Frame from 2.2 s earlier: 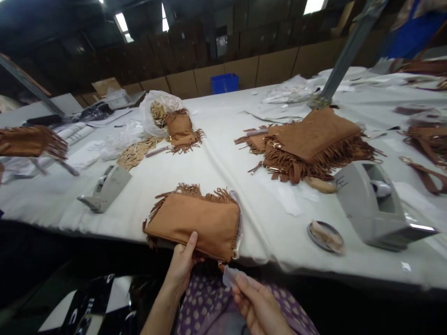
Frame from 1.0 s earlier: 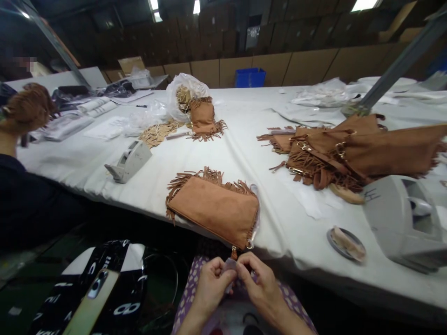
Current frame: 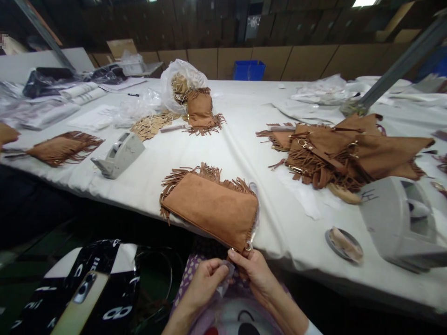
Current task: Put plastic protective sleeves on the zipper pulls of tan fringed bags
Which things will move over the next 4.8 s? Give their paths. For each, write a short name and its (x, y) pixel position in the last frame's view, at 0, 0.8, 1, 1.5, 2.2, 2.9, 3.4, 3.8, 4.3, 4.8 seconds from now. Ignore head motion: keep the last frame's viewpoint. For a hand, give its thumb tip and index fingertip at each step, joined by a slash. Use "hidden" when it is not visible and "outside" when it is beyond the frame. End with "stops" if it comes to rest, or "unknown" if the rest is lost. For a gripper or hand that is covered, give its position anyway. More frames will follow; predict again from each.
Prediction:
small clear plastic sleeve: (226, 275) (232, 267) (229, 268) (227, 264) (226, 262) (227, 272) (221, 272) (224, 273) (227, 270) (223, 271)
left hand: (230, 266)/(231, 270) (235, 251)/(235, 259) (235, 250)/(236, 256) (233, 246)/(231, 251) (230, 267)/(232, 275) (232, 281)/(233, 274) (227, 258)/(221, 263) (230, 259)/(228, 261) (232, 252)/(230, 256) (229, 246)/(227, 251)
right hand: (230, 250)/(234, 259) (232, 244)/(231, 251) (235, 248)/(233, 253) (237, 248)/(241, 263) (231, 249)/(239, 259) (229, 260)/(228, 266) (226, 264)/(225, 258) (235, 250)/(233, 258) (233, 257)/(232, 260) (229, 249)/(236, 263)

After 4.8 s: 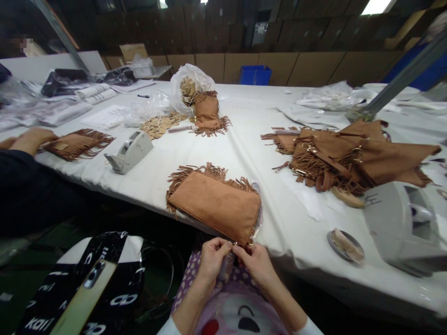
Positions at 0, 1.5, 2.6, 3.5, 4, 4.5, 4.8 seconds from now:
tan fringed bag: (215, 204) (215, 204) (213, 204) (206, 205) (208, 205) (211, 205) (212, 205)
small clear plastic sleeve: (226, 264) (231, 254) (233, 249) (233, 256) stops
piece of clear tape: hidden hidden hidden hidden outside outside (291, 263)
left hand: (233, 241)/(230, 247) (227, 261)/(237, 252) (235, 248)/(231, 262) (235, 254)/(228, 267) unknown
right hand: (233, 245)/(239, 258) (232, 246)/(233, 255) (233, 249)/(233, 256) outside/(438, 262) outside outside (298, 274)/(295, 281)

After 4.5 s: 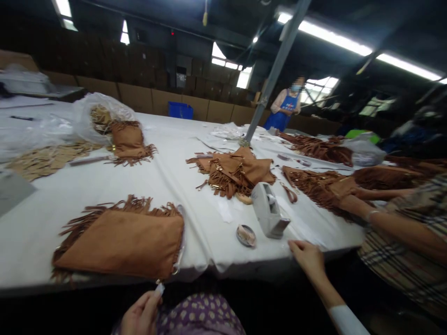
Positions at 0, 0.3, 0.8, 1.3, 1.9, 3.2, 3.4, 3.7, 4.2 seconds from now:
piece of clear tape: (288, 242) (207, 264) (161, 282) (160, 282) hidden hidden hidden hidden hidden
right hand: (290, 241)/(290, 247) (211, 271)/(212, 279) (163, 278)/(171, 291) (158, 278)/(171, 290) (182, 276)/(180, 269) (148, 295)/(156, 251) (157, 287)/(160, 250) (156, 274)/(165, 249) (173, 257)/(175, 242)

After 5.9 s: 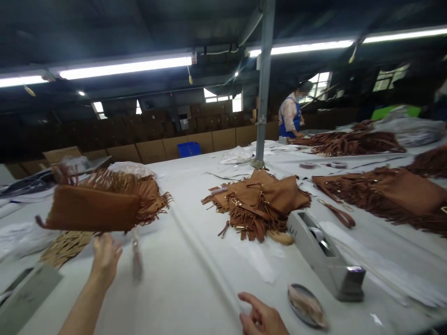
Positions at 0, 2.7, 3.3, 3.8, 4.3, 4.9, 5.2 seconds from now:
tan fringed bag: (96, 207) (104, 224) stops
tan fringed bag: hidden (226, 205) (229, 185) (211, 187) (211, 187) (211, 187) hidden
tan fringed bag: hidden (203, 221) (226, 235) (215, 231) (220, 216) (221, 203) (177, 187)
tan fringed bag with sleeved strap: (221, 200) (221, 200) (215, 209) (217, 208) (220, 219) (222, 219) (226, 219)
left hand: (119, 238)/(120, 237) (193, 228)/(201, 226) (195, 232)/(192, 221) (189, 227)/(194, 223) (185, 228)/(193, 227) (194, 228)/(199, 222) (208, 244)/(208, 225)
right hand: (245, 299)/(239, 285) (174, 245)/(169, 235) (251, 189)/(239, 179) (221, 252)/(218, 226) (239, 211)/(239, 208) (250, 190)/(252, 186) (228, 227)/(219, 207)

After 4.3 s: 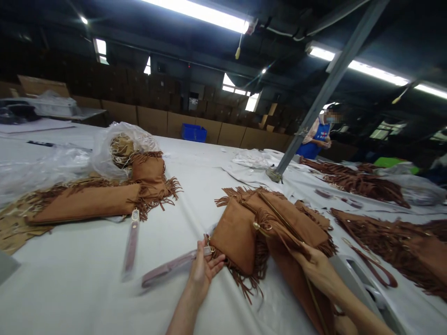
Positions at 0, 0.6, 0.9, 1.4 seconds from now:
tan fringed bag: (300, 272) (313, 257) (324, 249) (324, 249)
tan fringed bag with sleeved strap: (235, 233) (245, 238) (250, 240) (269, 235)
left hand: (203, 240)/(208, 238) (226, 254)/(228, 242) (255, 292)/(250, 257) (228, 259)/(228, 252)
right hand: (288, 246)/(281, 238) (306, 222)/(302, 215) (267, 261)/(259, 231) (273, 250)/(259, 241)

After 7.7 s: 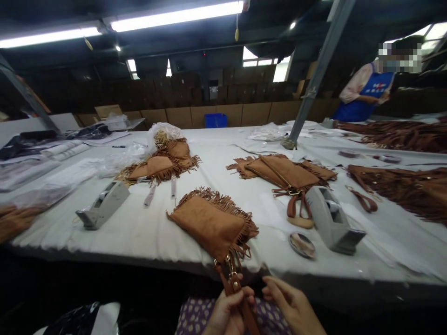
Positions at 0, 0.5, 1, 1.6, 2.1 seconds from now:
tan fringed bag: (210, 223) (209, 228) (217, 240) (209, 224) (199, 222)
left hand: (245, 288)/(242, 276) (258, 316)/(260, 334) outside/(290, 327) (242, 240)/(243, 249) (240, 213)/(239, 221)

